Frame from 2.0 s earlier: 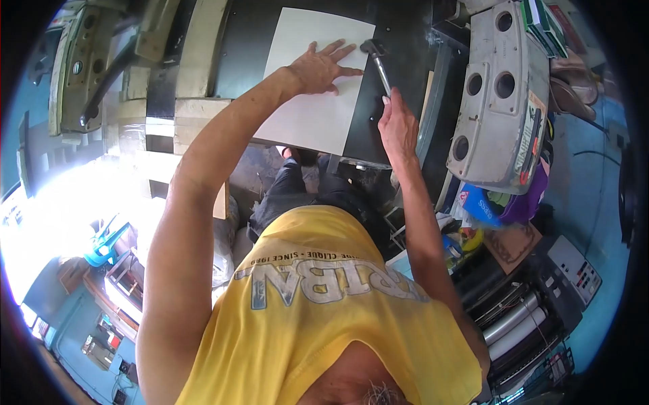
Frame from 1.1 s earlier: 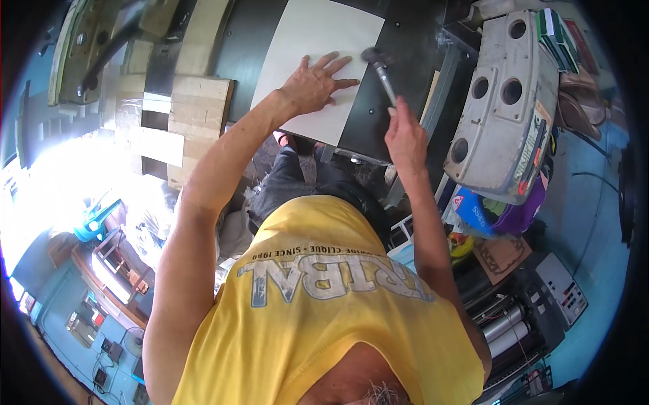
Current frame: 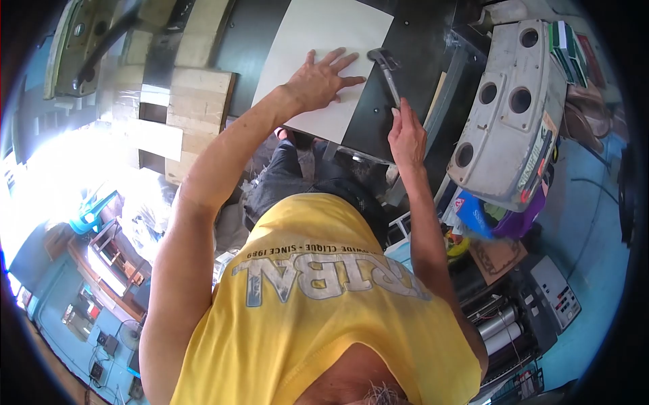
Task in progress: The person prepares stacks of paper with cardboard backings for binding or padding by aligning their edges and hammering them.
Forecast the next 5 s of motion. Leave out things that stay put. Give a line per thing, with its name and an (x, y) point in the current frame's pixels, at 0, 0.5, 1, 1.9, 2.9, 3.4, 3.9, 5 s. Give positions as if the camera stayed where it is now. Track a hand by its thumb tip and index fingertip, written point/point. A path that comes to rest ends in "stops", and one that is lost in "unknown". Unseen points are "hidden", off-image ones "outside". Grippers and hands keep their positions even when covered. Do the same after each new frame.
claw hammer: (391, 86) (389, 111) (384, 108) (384, 114) (376, 139) (362, 146) (362, 146) (360, 158)
paper pad with cardboard backing: (323, 69) (321, 68) (320, 70) (320, 70) (313, 76) (308, 81) stops
right hand: (397, 115)/(402, 100) (395, 135)/(398, 125) (391, 137)/(396, 121) (392, 141)/(396, 127) (379, 161)/(385, 150) (373, 164)/(379, 150) (370, 164)/(377, 150) (362, 174)/(370, 163)

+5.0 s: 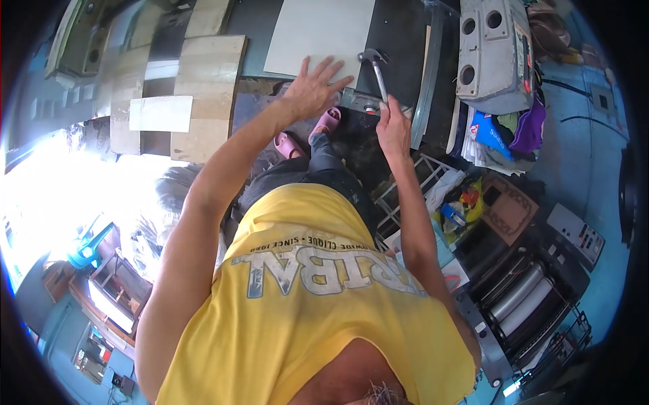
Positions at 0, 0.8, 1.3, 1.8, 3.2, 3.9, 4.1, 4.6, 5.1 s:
claw hammer: (381, 84) (373, 95) (378, 91) (376, 110) (410, 51) stops
paper pad with cardboard backing: (319, 28) (319, 31) (319, 33) (319, 32) (320, 32) (235, 56) (191, 75) (177, 76) (169, 79)
brown paper strip: hidden hidden hidden hidden hidden hidden hidden (427, 60) (432, 79)
long grey metal bar: (429, 76) (429, 76) (429, 76) (429, 76) (429, 76) (429, 76) (429, 76) (427, 80) (433, 98)
left hand: (334, 100)/(352, 76) (330, 107)/(351, 87) (330, 107)/(352, 87) (329, 106)/(351, 87) (310, 83)/(335, 63) (143, 56)/(147, 53) (130, 80)/(135, 77) (185, 65)/(184, 54) (417, 142)/(435, 132)
right hand: (384, 107)/(389, 97) (383, 118)/(386, 109) (381, 118)/(386, 103) (378, 129)/(383, 116) (409, 71)/(418, 59) (307, 55)/(303, 45) (239, 63)/(245, 55) (410, 142)/(413, 150) (452, 150)/(450, 150)

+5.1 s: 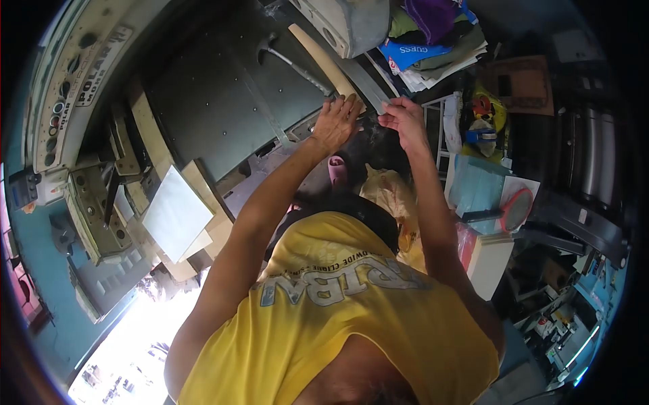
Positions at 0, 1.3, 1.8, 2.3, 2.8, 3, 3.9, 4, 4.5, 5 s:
brown paper strip: (324, 63) (230, 138) (186, 251) (215, 256) (265, 190) (263, 199) (198, 254) (190, 245) (183, 205) (180, 194)
long grey metal bar: (353, 69) (329, 61) (342, 61) stops
left hand: (357, 125)/(360, 103) (184, 165)/(181, 159) (158, 297)/(152, 295) (181, 272)/(178, 266) (187, 248)/(178, 236) (185, 248)/(179, 239) (145, 243)/(135, 230) (168, 266)/(165, 247) (156, 240)/(158, 241) (153, 231)/(154, 234)
right hand: (385, 104)/(386, 104) (365, 121)/(374, 111) (196, 271)/(198, 266) (228, 255)/(228, 245) (262, 205)/(255, 198) (257, 212)/(248, 196) (181, 265)/(170, 258) (171, 261)/(162, 253) (178, 200)/(178, 191) (174, 179)/(178, 173)

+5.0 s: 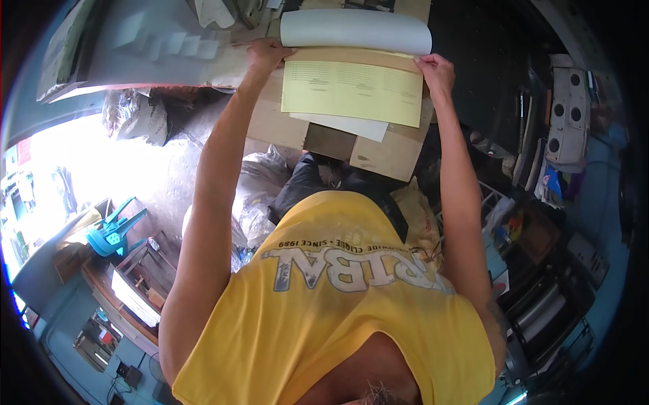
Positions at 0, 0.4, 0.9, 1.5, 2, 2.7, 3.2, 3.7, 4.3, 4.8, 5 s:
paper pad with cardboard backing: (353, 76) (353, 76) (353, 76) (353, 76) (353, 76) (353, 69) (353, 70) (354, 71) (352, 74) (368, 106) (382, 125)
brown paper strip: (353, 58) (353, 56) (356, 55) (371, 56) (365, 55) (356, 52) (357, 51) (363, 54) hidden hidden hidden
left hand: (294, 50)/(285, 54) (287, 48)/(284, 50) (289, 48)/(285, 50) (283, 48)/(282, 48) (281, 46)/(277, 46) (285, 47)/(281, 43) (285, 46)/(281, 39) (283, 53)/(285, 45) (264, 47)/(273, 39) (314, 50)/(318, 35) (342, 64)/(347, 50)
right hand: (417, 59)/(422, 59) (417, 58)/(420, 61) (418, 59)/(422, 61) (419, 59)/(424, 62) (428, 61)/(425, 61) (419, 58)/(429, 62) (420, 58)/(426, 52) (426, 63)/(426, 60) (424, 110)/(422, 109) (405, 160)/(422, 157) (411, 176)/(417, 169)

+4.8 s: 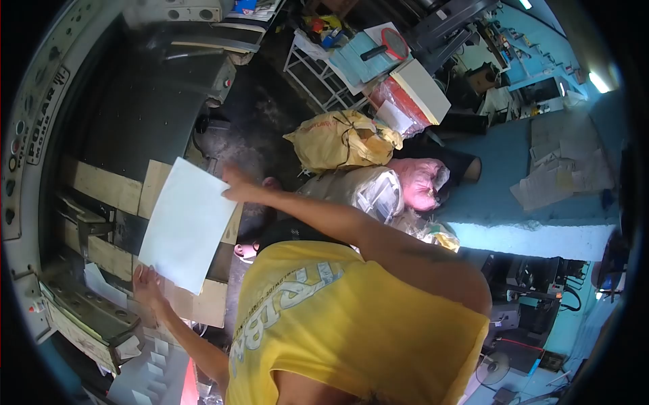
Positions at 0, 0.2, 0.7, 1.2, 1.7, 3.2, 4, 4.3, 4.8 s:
paper pad with cardboard backing: (189, 225) (203, 212) (239, 150) (358, 135) (410, 217) hidden hidden hidden hidden
stack of white and yellow sheets: (423, 90) (423, 90) (423, 90) (423, 90) (423, 90) (423, 90) (431, 89) (431, 87) (438, 39)
left hand: (150, 271)/(140, 266) (155, 254)/(146, 248) (171, 184)/(165, 184) (321, 106)/(318, 99) (418, 180)/(421, 176) (321, 109)/(329, 100) (430, 95)/(430, 93) (440, 105)/(440, 99) (443, 24)/(440, 24)
right hand: (226, 192)/(224, 172) (241, 184)/(238, 174) (292, 139)/(281, 131) (378, 168)/(378, 162) (402, 259)/(408, 256) (433, 122)/(433, 123) (450, 111)/(444, 113) (459, 108)/(449, 106) (443, 90)/(436, 88)

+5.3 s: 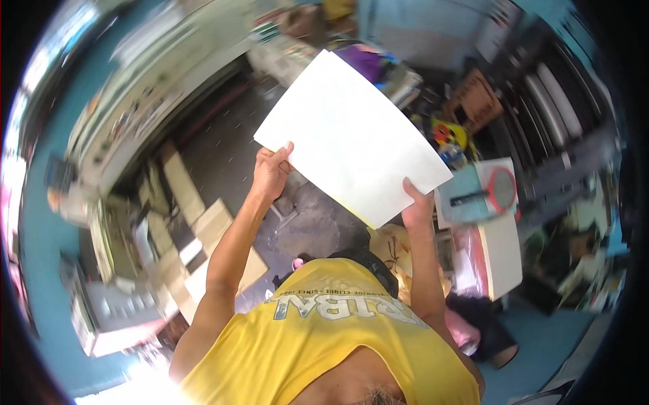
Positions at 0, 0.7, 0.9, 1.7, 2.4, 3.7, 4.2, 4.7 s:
claw hammer: hidden (281, 129) (281, 129) (282, 119) (289, 104) hidden hidden hidden
stack of white and yellow sheets: (351, 138) (256, 171) (254, 172) (229, 173) (225, 167) (234, 140) stops
left hand: (290, 144)/(295, 140) (257, 203)/(273, 203) (257, 201)/(266, 202) (212, 187)/(214, 188) (200, 179)/(200, 177) (196, 160)/(189, 154) (201, 151)/(195, 150) (204, 147)/(200, 146)
right hand: (405, 181)/(413, 161) (266, 182)/(266, 185) (265, 185)/(262, 187) (276, 123)/(269, 116) (278, 112)/(274, 96) (254, 107)/(252, 100) (250, 106)/(250, 97) (253, 112)/(253, 107)

